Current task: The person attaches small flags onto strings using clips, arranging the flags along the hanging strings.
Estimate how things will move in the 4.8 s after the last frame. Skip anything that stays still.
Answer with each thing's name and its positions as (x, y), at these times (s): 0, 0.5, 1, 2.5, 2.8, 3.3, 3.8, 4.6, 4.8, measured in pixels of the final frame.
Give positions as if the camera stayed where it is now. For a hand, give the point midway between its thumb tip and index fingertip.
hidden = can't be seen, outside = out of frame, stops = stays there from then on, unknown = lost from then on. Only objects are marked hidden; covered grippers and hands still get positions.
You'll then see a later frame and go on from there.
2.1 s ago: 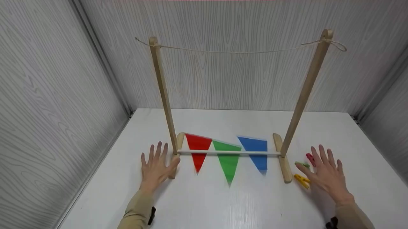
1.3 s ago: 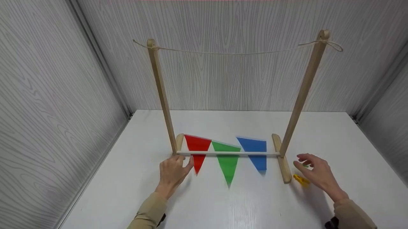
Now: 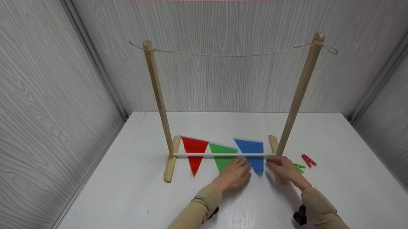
blue triangular flag: (253, 151) (253, 151) (257, 159) (253, 176) (253, 176) (253, 177) (261, 175) stops
left hand: (247, 166) (250, 170) (250, 174) (239, 167) (239, 167) (238, 166) (240, 161) (240, 154) (241, 156)

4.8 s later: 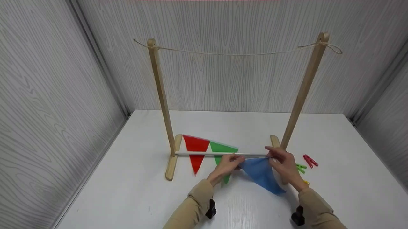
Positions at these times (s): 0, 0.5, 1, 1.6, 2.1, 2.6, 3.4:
blue triangular flag: (263, 172) (263, 172) (260, 170) (257, 164) (256, 163) (256, 164) (256, 157)
red clothespin: (310, 160) (310, 160) (310, 160) (310, 160) (310, 160) (310, 161) (308, 148)
left hand: (242, 155) (242, 157) (239, 153) (236, 150) (236, 149) (236, 150) (234, 144)
right hand: (264, 150) (264, 150) (274, 148) (310, 154) (310, 159) (310, 161) (309, 145)

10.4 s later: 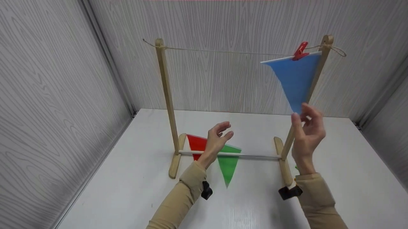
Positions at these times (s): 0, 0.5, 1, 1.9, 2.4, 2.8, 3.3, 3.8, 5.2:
green triangular flag: (228, 160) (228, 160) (228, 160) (229, 161) (232, 165) (231, 165) (232, 167) (233, 172) (238, 179)
left hand: (228, 125) (222, 149) (222, 159) (224, 165) (224, 163) (222, 162) (222, 162) (222, 162) (219, 165)
right hand: (295, 107) (259, 141) (244, 155) (243, 157) (242, 159) (239, 162) (237, 165) stops

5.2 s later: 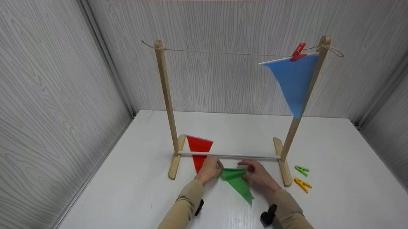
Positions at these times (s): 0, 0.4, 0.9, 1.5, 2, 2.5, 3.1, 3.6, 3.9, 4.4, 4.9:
yellow clothespin: (303, 184) (303, 184) (303, 184) (303, 184) (303, 184) (303, 184) (303, 184) (303, 184) (301, 183) (301, 182) (302, 174)
left hand: (218, 166) (222, 162) (222, 160) (220, 155) (218, 157) (219, 159) stops
right hand: (237, 167) (237, 163) (241, 159) (243, 159) (244, 157) (267, 160) (299, 173) (300, 179) (299, 181) (299, 180) (300, 171)

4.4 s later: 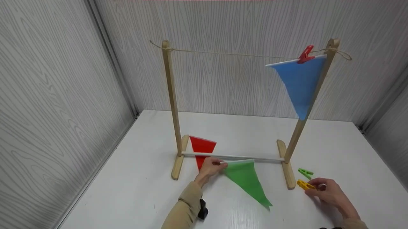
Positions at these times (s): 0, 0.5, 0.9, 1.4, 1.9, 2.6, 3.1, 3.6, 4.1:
green triangular flag: (246, 177) (246, 177) (246, 177) (242, 170) (241, 160) (241, 147) (242, 136) (239, 129) (240, 117)
yellow clothespin: (305, 185) (306, 177) (304, 169) (298, 157) (294, 146) (290, 132) (286, 120) (283, 107) (277, 88)
left hand: (223, 162) (223, 162) (223, 161) (222, 155) (220, 146) (218, 134) (217, 123) (214, 114) (213, 102)
right hand: (303, 183) (303, 174) (304, 162) (301, 151) (297, 139) (292, 125) (289, 112) (285, 98) (279, 79)

